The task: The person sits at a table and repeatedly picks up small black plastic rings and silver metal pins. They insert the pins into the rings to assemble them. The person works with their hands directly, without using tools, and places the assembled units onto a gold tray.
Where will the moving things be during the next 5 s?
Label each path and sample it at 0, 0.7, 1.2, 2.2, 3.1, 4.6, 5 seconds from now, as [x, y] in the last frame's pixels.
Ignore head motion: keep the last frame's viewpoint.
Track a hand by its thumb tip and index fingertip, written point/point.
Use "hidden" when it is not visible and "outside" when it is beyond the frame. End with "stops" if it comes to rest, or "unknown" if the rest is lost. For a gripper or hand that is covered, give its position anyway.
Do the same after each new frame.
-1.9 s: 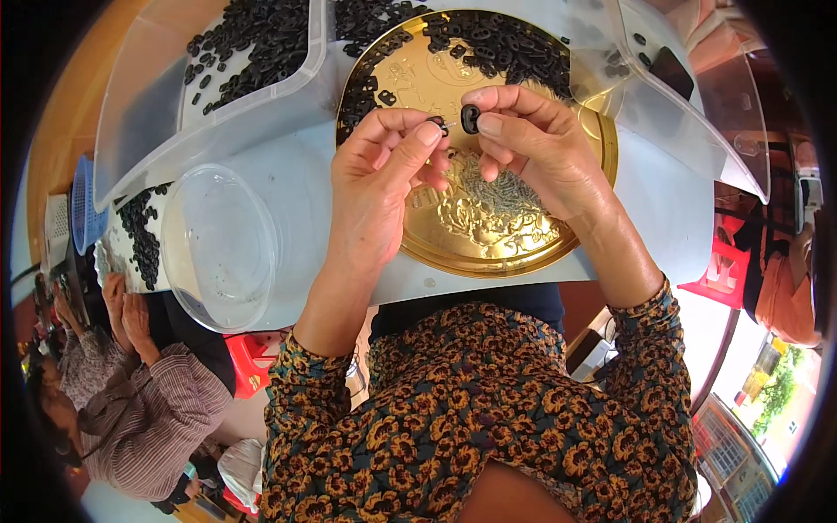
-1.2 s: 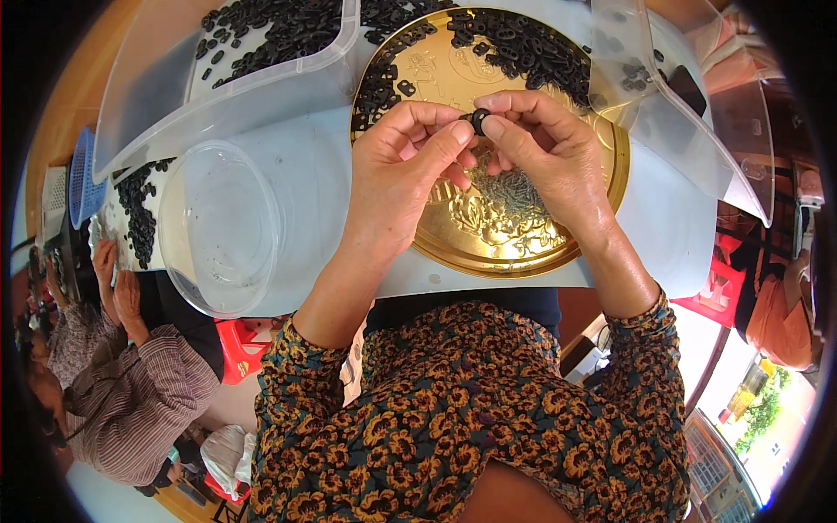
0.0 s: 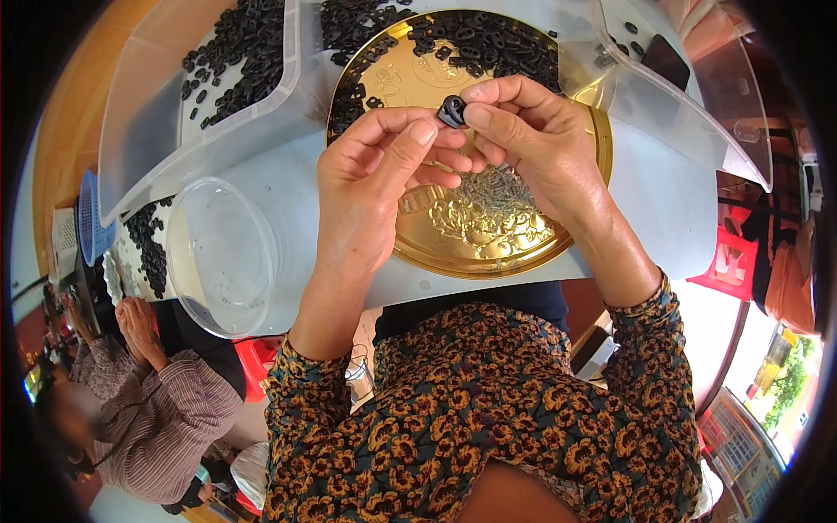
small black plastic insert: [445, 118] [438, 126] [438, 129] [424, 121] [438, 133] [442, 127] [444, 161]
black oval plastic ring: [452, 110] [445, 121] [445, 126] [431, 115] [445, 127] [445, 117] [443, 152]
left hand: [426, 124]/[441, 120] [431, 129]/[434, 129] [432, 131]/[436, 131] [421, 130]/[422, 131] [436, 142]/[436, 141] [439, 143]/[433, 121] [459, 177]/[452, 126]
right hand: [481, 113]/[468, 101] [466, 124]/[459, 110] [463, 126]/[460, 117] [477, 110]/[460, 100] [466, 129]/[456, 114] [476, 119]/[455, 93] [468, 143]/[444, 88]

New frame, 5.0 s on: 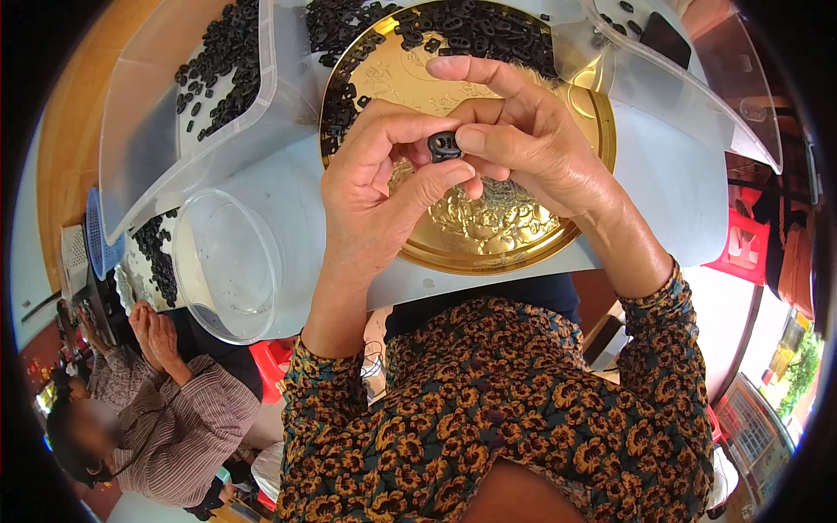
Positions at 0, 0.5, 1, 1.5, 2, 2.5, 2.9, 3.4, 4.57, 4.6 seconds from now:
black oval plastic ring: [443, 145] [446, 162] [433, 148] [429, 127] [432, 121] [431, 126] [572, 91] hidden hidden hidden
left hand: [462, 170]/[449, 118] [456, 182]/[445, 142] [457, 170]/[440, 120] [432, 150]/[424, 115] [423, 144]/[405, 115] [415, 147]/[406, 119] [444, 166]/[443, 146] [427, 204]/[432, 190] [442, 208]/[445, 198] [441, 207]/[444, 198]
right hand: [467, 135]/[440, 80] [468, 155]/[432, 78] [465, 142]/[436, 66] [460, 128]/[440, 106] [458, 123]/[447, 133] [451, 132]/[441, 138] [574, 101]/[575, 91] [666, 23]/outside [397, 112]/[400, 98] [400, 111]/[403, 96]

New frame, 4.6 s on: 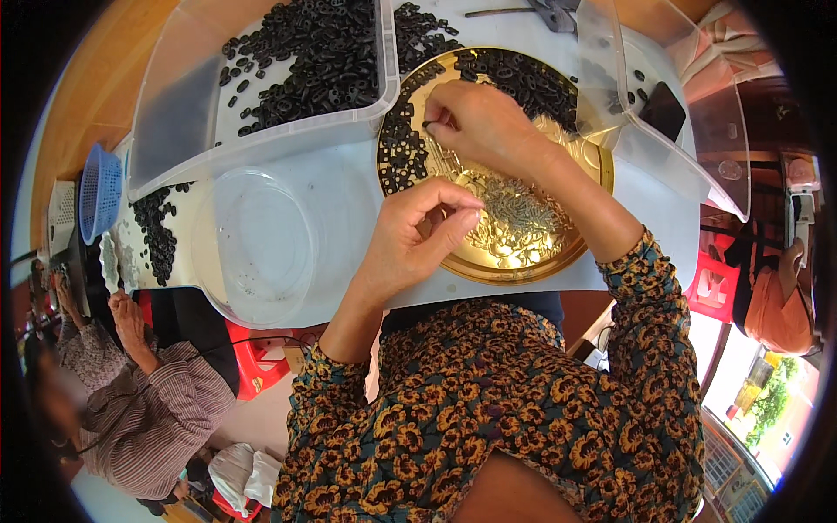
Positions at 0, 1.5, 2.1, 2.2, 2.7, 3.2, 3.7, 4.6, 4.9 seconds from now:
small black plastic insert: [428, 123] [434, 245] [421, 239] [420, 236] [422, 221] [436, 211] [449, 207] [453, 200] [461, 200]
left hand: [471, 214]/[474, 206] [428, 248]/[427, 235] [415, 243]/[414, 230] [413, 240]/[411, 227] [417, 222]/[415, 210] [432, 215]/[430, 203] [443, 211]/[441, 198] [446, 202]/[448, 188] [454, 202]/[454, 188]
right hand: [437, 124]/[439, 111] [467, 162]/[469, 153] [490, 155]/[496, 150] [497, 161]/[501, 154] [517, 222]/[521, 214] [507, 195]/[525, 190] [532, 164]/[538, 161] [589, 209]/[591, 202] [566, 209]/[571, 205]

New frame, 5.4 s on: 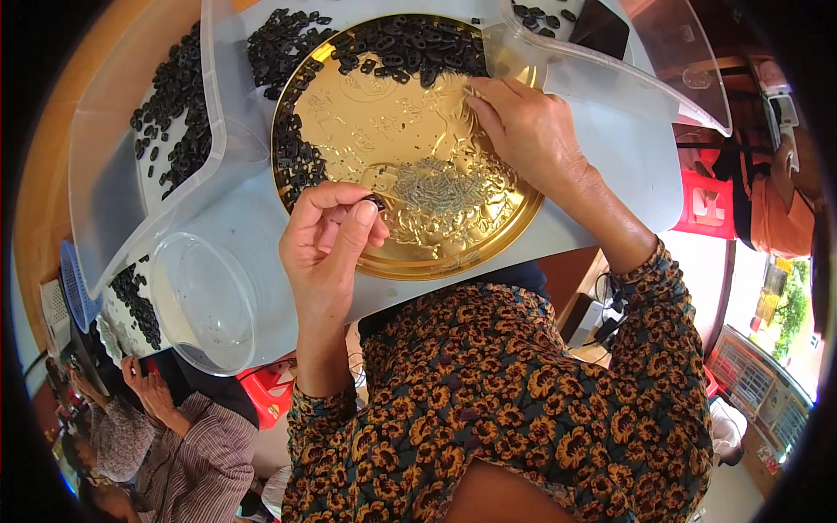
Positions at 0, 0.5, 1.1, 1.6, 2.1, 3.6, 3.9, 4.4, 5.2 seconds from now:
small black plastic insert: [374, 201] [380, 196] [378, 173] [373, 161] [373, 159] [379, 151] [381, 149] [378, 145] [372, 143]
small silver metal pin: hidden hidden hidden [412, 150] [390, 138] stops
left hand: [365, 205]/[362, 190] [373, 200]/[372, 187] [375, 180]/[372, 169] [376, 173]/[371, 154] [377, 169]/[373, 153] [378, 160]/[375, 150] [381, 159]/[377, 150] [383, 157]/[375, 145] [371, 153]/[367, 135]
right hand: [480, 104]/[487, 96] [473, 113]/[482, 108] [467, 122]/[472, 113] [420, 148]/[416, 142] [396, 139]/[400, 140] [395, 132]/[404, 135] [396, 132]/[404, 136] [397, 124]/[399, 134] [398, 125]/[401, 129]

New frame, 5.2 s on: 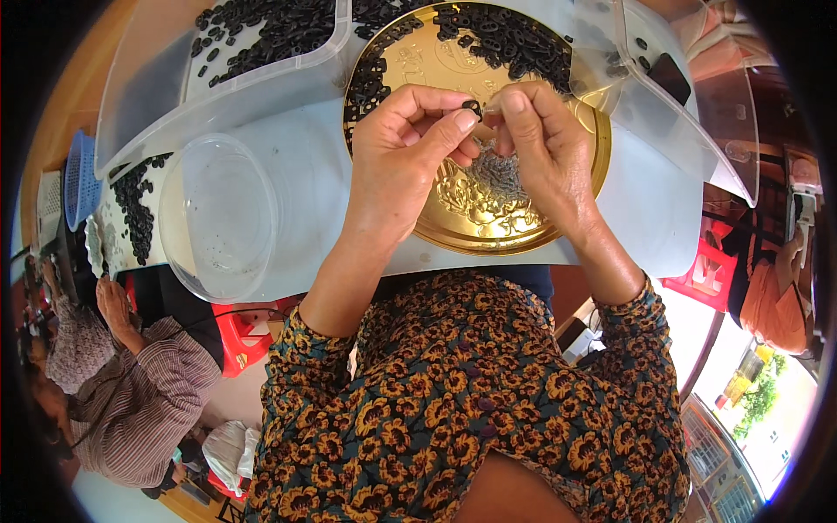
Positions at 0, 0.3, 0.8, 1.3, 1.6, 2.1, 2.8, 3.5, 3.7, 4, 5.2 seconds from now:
small black plastic insert: [472, 110] [470, 113] [485, 127] [483, 120] [478, 122] [484, 133] [469, 127] [462, 133] [460, 133] [459, 132] [450, 107]
small silver metal pin: [487, 107] [489, 119] [490, 122] [492, 126] [492, 128] hidden hidden hidden hidden hidden hidden
black oval plastic ring: hidden hidden hidden hidden hidden hidden [519, 76] [485, 94] [481, 93] [479, 94] [472, 108]
left hand: [469, 118]/[468, 101] [468, 118]/[468, 105] [479, 132]/[482, 121] [481, 127]/[481, 117] [474, 126]/[473, 117] [479, 138]/[478, 130] [466, 133]/[461, 125] [458, 138]/[454, 131] [456, 138]/[453, 131] [455, 137]/[452, 131] [443, 114]/[440, 102]
right hand: [500, 104]/[495, 109] [497, 124]/[505, 115] [500, 139]/[505, 135] [500, 134]/[505, 136] [502, 139]/[509, 127] [497, 146]/[504, 142] [527, 103]/[532, 81] [497, 106]/[502, 97] [493, 100]/[499, 92] [490, 93]/[491, 83] [495, 120]/[482, 105]

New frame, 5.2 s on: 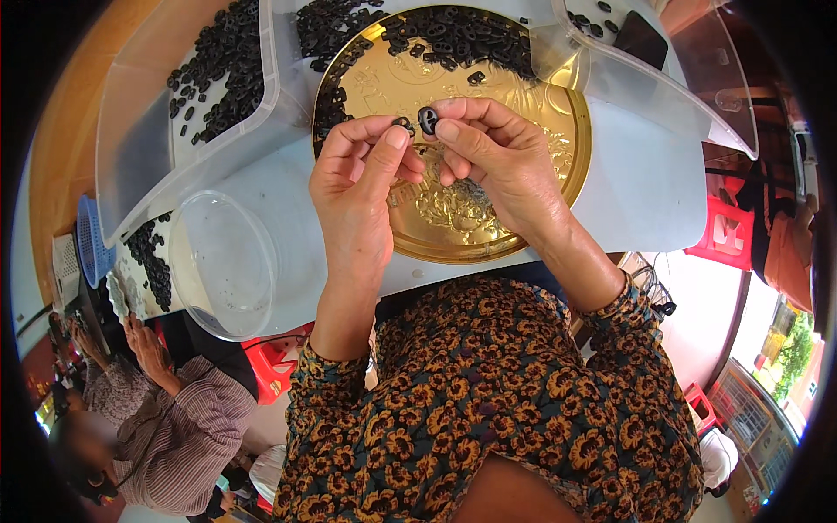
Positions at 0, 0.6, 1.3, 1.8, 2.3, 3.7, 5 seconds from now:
black oval plastic ring: [428, 120] [431, 114] [429, 114] [426, 117] [429, 121] [410, 179] hidden
left hand: [398, 134]/[395, 123] [400, 133]/[395, 119] [400, 131]/[394, 117] [411, 133]/[405, 121] [413, 136]/[408, 127] [446, 210]/[439, 164] [396, 183]/[410, 158]
right hand: [451, 127]/[438, 114] [453, 122]/[441, 105] [449, 123]/[436, 102] [446, 126]/[435, 104] [446, 130]/[437, 110] [434, 176]/[424, 81] [475, 75]/[468, 61]

